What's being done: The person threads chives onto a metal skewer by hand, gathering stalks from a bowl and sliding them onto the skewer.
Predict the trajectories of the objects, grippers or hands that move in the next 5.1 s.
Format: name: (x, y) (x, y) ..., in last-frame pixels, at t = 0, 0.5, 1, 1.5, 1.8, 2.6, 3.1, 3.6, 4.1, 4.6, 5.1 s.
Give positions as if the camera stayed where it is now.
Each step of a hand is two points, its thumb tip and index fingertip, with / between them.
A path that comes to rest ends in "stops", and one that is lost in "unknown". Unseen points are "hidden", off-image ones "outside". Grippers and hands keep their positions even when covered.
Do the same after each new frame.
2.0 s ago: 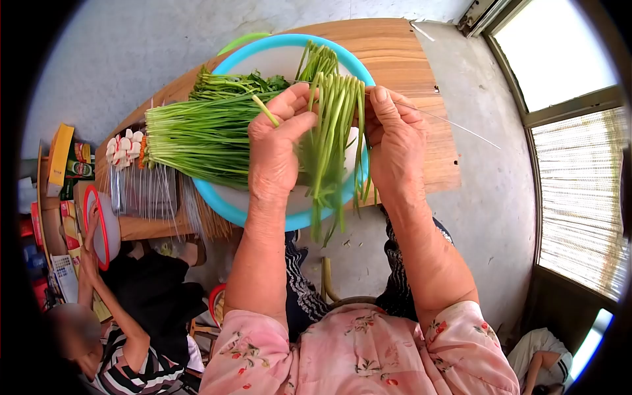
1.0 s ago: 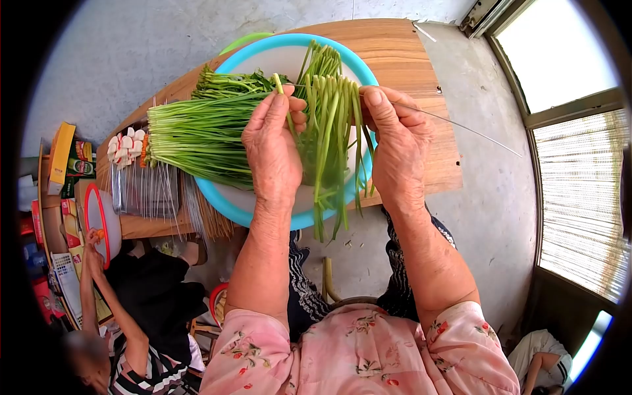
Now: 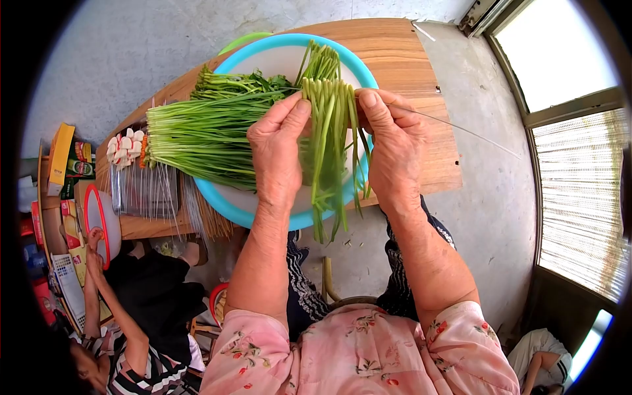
metal skewer with chives: (331, 93) (324, 97) (331, 101) (334, 101) (334, 106) outside outside outside outside (320, 385) (384, 295)
left hand: (302, 100)/(309, 91) (294, 98)/(300, 91) (302, 103)/(310, 98) (304, 102)/(308, 94) (303, 107)/(310, 96) outside outside outside outside (293, 377)/(291, 370) (280, 175)/(283, 159)
right hand: (368, 94)/(358, 95) (340, 102)/(339, 89) (340, 104)/(339, 95) (348, 104)/(346, 95) (351, 112)/(351, 100) outside outside outside outside outside/(299, 369) (391, 306)/(368, 267)

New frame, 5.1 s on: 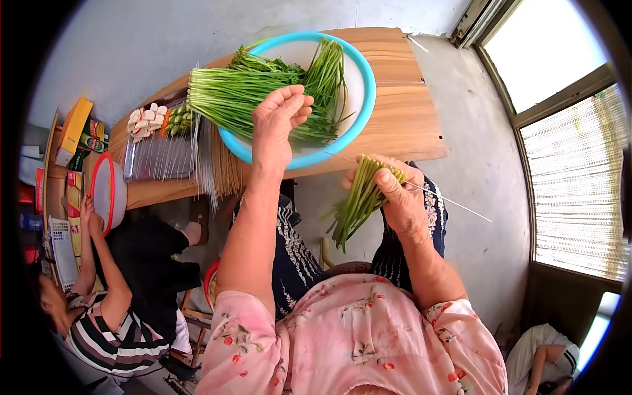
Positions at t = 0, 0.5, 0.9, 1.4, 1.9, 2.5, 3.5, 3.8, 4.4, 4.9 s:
metal skewer with chives: (375, 176) (403, 158) (406, 157) (399, 155) (386, 151) (405, 146) (406, 146) (406, 146) (407, 147) (398, 146)
small bunch of chives: (325, 74) (323, 68) (321, 69) (301, 89) (310, 95) (327, 84) (331, 79) (333, 75) (329, 75) (283, 77)
left hand: (300, 95)/(302, 90) (338, 69)/(324, 61) (339, 72)/(330, 70) (303, 60)/(302, 57) (310, 77)/(307, 62) (314, 77)/(307, 76) (336, 80)/(335, 68) (349, 80)/(337, 68) (347, 61)/(345, 59) (266, 7)/(277, 6)
right hand: (380, 171)/(361, 161) (406, 158)/(391, 150) (409, 157)/(393, 152) (403, 149)/(391, 147) (389, 142)/(379, 143) (412, 138)/(398, 142) unknown

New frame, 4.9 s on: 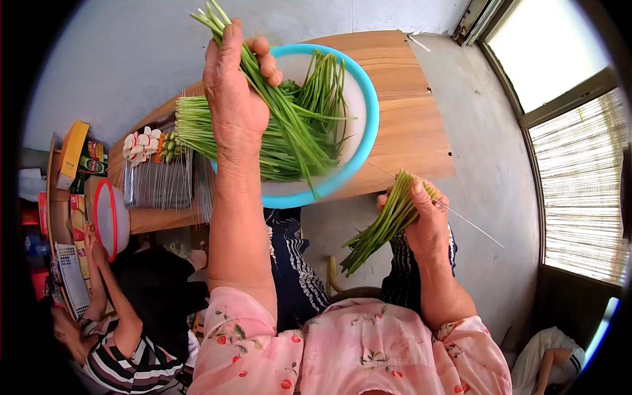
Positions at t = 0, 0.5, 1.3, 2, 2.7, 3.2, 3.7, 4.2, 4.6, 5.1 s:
metal skewer with chives: (407, 190) (321, 114) (340, 116) (349, 115) (351, 115) (347, 119) (349, 120) stops
small bunch of chives: (275, 101) (272, 152) (297, 160) (306, 154) (313, 157) (301, 157) (303, 157) (307, 157) (309, 156) (313, 159)
left hand: (235, 34)/(252, 28) (257, 110)/(267, 107) (288, 116)/(293, 110) (305, 117)/(311, 109) (328, 130)/(324, 123) (298, 116)/(299, 112) (301, 117)/(303, 111) (312, 120)/(314, 113) (306, 114)/(313, 109) (322, 120)/(319, 115)
right hand: (418, 182)/(400, 179) (324, 100)/(317, 106) (333, 106)/(328, 110) (345, 104)/(337, 110) (353, 105)/(344, 110) (347, 111)/(342, 109) (347, 112)/(343, 109) (347, 111)/(340, 112) (358, 106)/(348, 109) (354, 106)/(348, 109)

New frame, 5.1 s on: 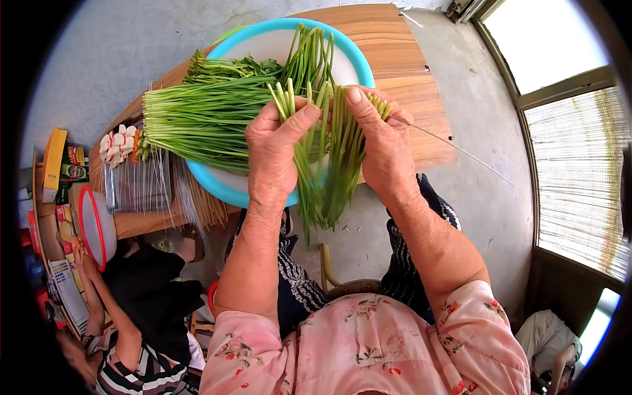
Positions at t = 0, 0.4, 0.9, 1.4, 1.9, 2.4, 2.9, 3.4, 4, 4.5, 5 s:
left hand: (312, 108)/(308, 103) (299, 105)/(294, 99) (299, 108)/(295, 101) (312, 112)/(314, 103) (296, 100)/(305, 91) (297, 101)/(298, 98) (298, 105)/(293, 100) (308, 105)/(311, 96) (299, 102)/(297, 99) (304, 102)/(308, 101) (300, 102)/(303, 95)
right hand: (354, 92)/(344, 94) (349, 99)/(340, 98) (346, 100)/(337, 99) (350, 96)/(339, 99) (377, 81)/(350, 86) (352, 91)/(341, 97) (346, 95)/(339, 99) (367, 83)/(352, 86) (350, 94)/(345, 92) (357, 90)/(347, 91) (360, 91)/(351, 89)

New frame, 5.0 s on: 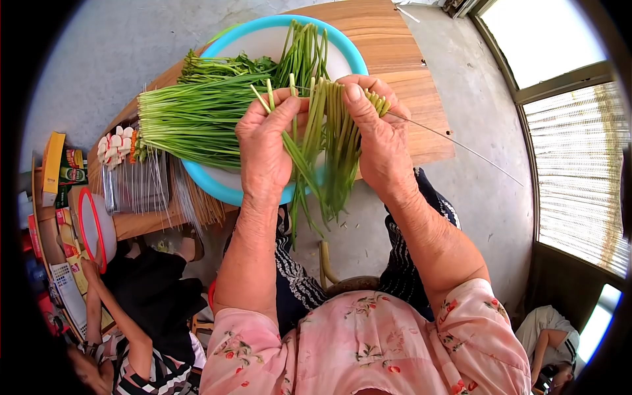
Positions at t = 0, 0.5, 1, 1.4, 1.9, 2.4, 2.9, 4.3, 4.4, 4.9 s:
metal skewer with chives: (342, 100) (342, 96) (342, 96) (334, 100) (338, 98) (343, 94) (333, 98) (323, 100) stops
left hand: (292, 99)/(295, 92) (301, 102)/(307, 97) (285, 91)/(297, 90) (288, 96)/(296, 94) (307, 105)/(310, 94) (292, 99)/(300, 89) (287, 102)/(283, 96) (291, 99)/(299, 93) stops
right hand: (350, 86)/(342, 85) (361, 76)/(338, 78) (358, 79)/(339, 75) (347, 87)/(330, 79) (349, 84)/(336, 77) (363, 75)/(343, 76) (344, 82)/(332, 80) (341, 103)/(340, 97) (347, 100)/(344, 96) (357, 91)/(343, 93)

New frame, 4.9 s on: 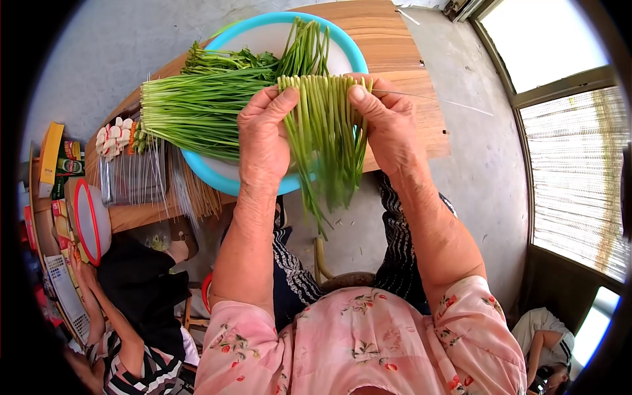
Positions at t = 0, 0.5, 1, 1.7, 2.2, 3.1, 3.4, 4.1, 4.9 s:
metal skewer with chives: (322, 90) (322, 91) (320, 92) (321, 91) (316, 114) (390, 230) (445, 238) (331, 64) (146, 111)
left hand: (290, 88)/(298, 84) (290, 90)/(300, 84) (291, 93)/(299, 85) (278, 94)/(287, 85) (279, 101)/(291, 94) (340, 246)/(325, 215) (392, 350)/(382, 335) (260, 283)/(267, 254) (146, 160)/(152, 154)
right hand: (359, 82)/(345, 85) (389, 72)/(350, 80) (378, 75)/(342, 87) (384, 72)/(343, 80) (366, 126)/(349, 111) (409, 309)/(382, 295) (406, 306)/(387, 289) (383, 274)/(376, 245) (343, 233)/(337, 221)

